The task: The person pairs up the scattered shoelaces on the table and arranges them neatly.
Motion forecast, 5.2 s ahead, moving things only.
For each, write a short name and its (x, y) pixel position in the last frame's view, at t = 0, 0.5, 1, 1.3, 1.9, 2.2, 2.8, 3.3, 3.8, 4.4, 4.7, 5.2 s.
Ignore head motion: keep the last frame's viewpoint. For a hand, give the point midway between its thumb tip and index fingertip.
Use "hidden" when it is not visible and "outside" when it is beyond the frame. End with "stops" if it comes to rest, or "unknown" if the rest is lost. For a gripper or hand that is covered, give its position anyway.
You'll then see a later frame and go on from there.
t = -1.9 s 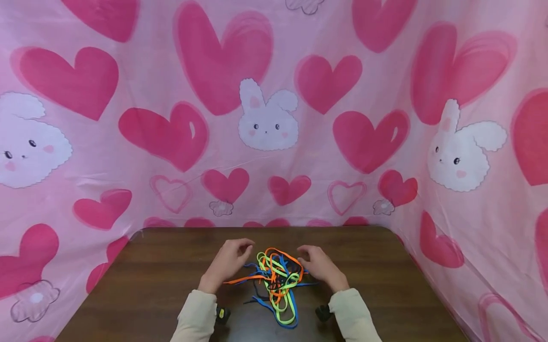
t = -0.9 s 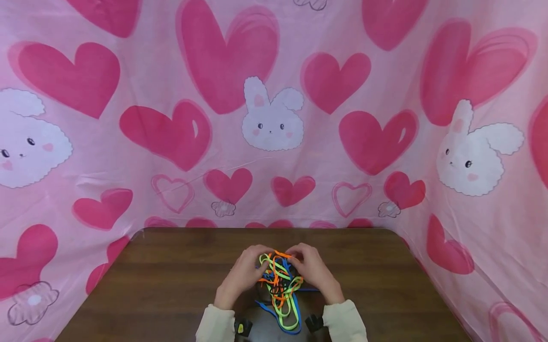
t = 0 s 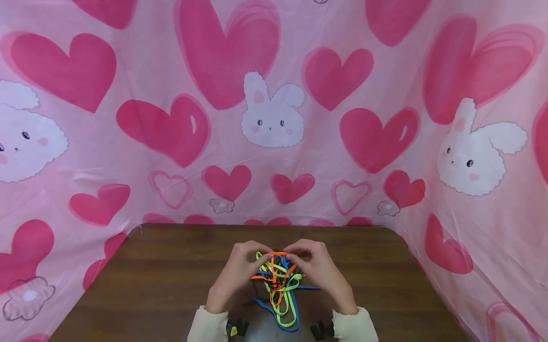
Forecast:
orange shoelace: (280, 254) (282, 250) (279, 248) (277, 246) (275, 243) (272, 243) (268, 243) (263, 244) (263, 239) (258, 234) (257, 237) (258, 244)
left hand: (273, 259) (263, 253) (249, 245) (244, 242) (231, 236) (226, 235) (216, 234) (204, 233) (198, 230) (180, 229) (170, 233) (163, 244)
right hand: (285, 258) (294, 256) (300, 257) (302, 256) (304, 254) (304, 255) (306, 258) (306, 259) (313, 251) (319, 243) (327, 244) (345, 246)

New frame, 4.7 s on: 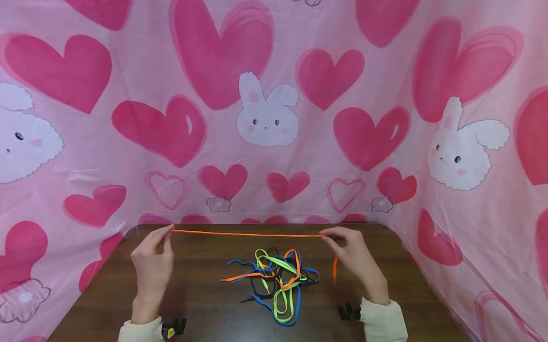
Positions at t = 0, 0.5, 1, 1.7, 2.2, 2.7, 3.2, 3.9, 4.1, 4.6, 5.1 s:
orange shoelace: (254, 235) (255, 241) (258, 238) (258, 238) (258, 235) (261, 235) (265, 241) (267, 246) (267, 245) (268, 241) (268, 238)
left hand: (168, 232) (160, 243) (158, 241) (148, 240) (146, 239) (155, 241) (169, 243) (178, 252) (179, 251) (182, 247) (182, 244)
right hand: (323, 240) (340, 242) (354, 237) (366, 236) (368, 237) (368, 240) (364, 248) (357, 252) (357, 251) (356, 248) (353, 245)

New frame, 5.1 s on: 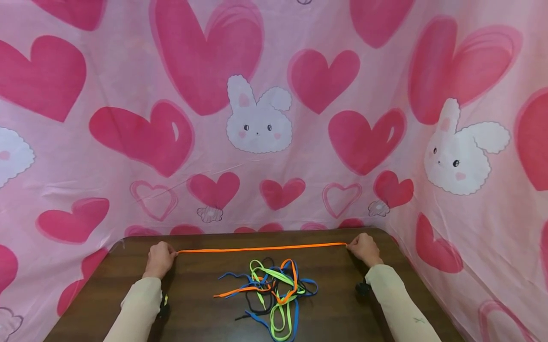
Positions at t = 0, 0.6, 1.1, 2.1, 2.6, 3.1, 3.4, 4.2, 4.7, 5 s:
orange shoelace: (279, 297) (279, 297) (279, 297) (279, 297) (279, 300) (280, 293) (275, 274) (270, 266) (268, 260) (270, 257)
left hand: (172, 257) (173, 256) (175, 253) (218, 247) (252, 257) (262, 263) (266, 269) (268, 274) (261, 265) (257, 264)
right hand: (351, 251) (350, 247) (350, 245) (297, 255) (286, 265) (273, 266) (268, 271) (268, 269) (276, 263) (283, 258)

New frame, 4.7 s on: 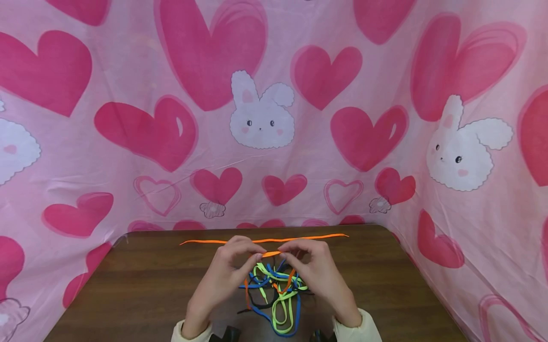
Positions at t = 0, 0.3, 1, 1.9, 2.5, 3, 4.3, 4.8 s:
orange shoelace: (271, 254) (273, 251) (273, 246) (269, 236) (267, 232) (267, 231) (266, 233) (265, 241)
left hand: (264, 259) (261, 258) (251, 254) (217, 239) (198, 234) (194, 233) (175, 236) (164, 244)
right hand: (279, 257) (285, 252) (296, 246) (319, 237) (329, 233) (334, 231) (350, 229) (359, 234)

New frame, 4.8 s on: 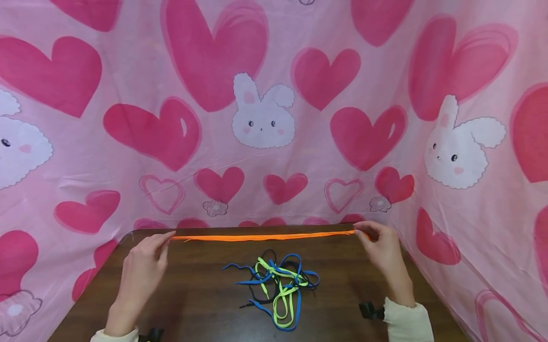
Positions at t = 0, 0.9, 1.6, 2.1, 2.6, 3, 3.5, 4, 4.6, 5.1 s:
orange shoelace: (265, 237) (264, 247) (262, 247) (263, 246) (264, 241) (263, 243) (262, 252) (263, 248) (263, 245) (265, 242)
left hand: (168, 239) (153, 251) (147, 251) (149, 249) (155, 246) (162, 249) (165, 261) (171, 255) (174, 256) (176, 252)
right hand: (357, 230) (369, 243) (374, 249) (376, 248) (372, 247) (366, 247) (359, 254) (356, 253) (353, 248) (352, 244)

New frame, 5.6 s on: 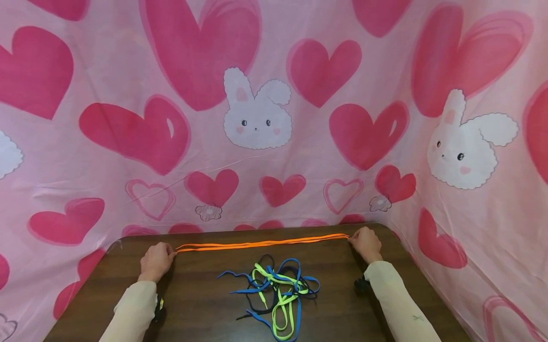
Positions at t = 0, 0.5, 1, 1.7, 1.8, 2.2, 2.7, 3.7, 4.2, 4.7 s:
black shoelace: (267, 282) (267, 282) (267, 282) (267, 282) (267, 282) (265, 270) (260, 262) (271, 261) (276, 257) (282, 250)
left hand: (170, 258) (174, 253) (217, 247) (254, 263) (254, 264) (255, 260) (258, 265) (251, 276) (241, 273) (237, 264)
right hand: (353, 244) (353, 243) (309, 246) (269, 267) (271, 270) (263, 264) (260, 267) (292, 264) (312, 255) (329, 249)

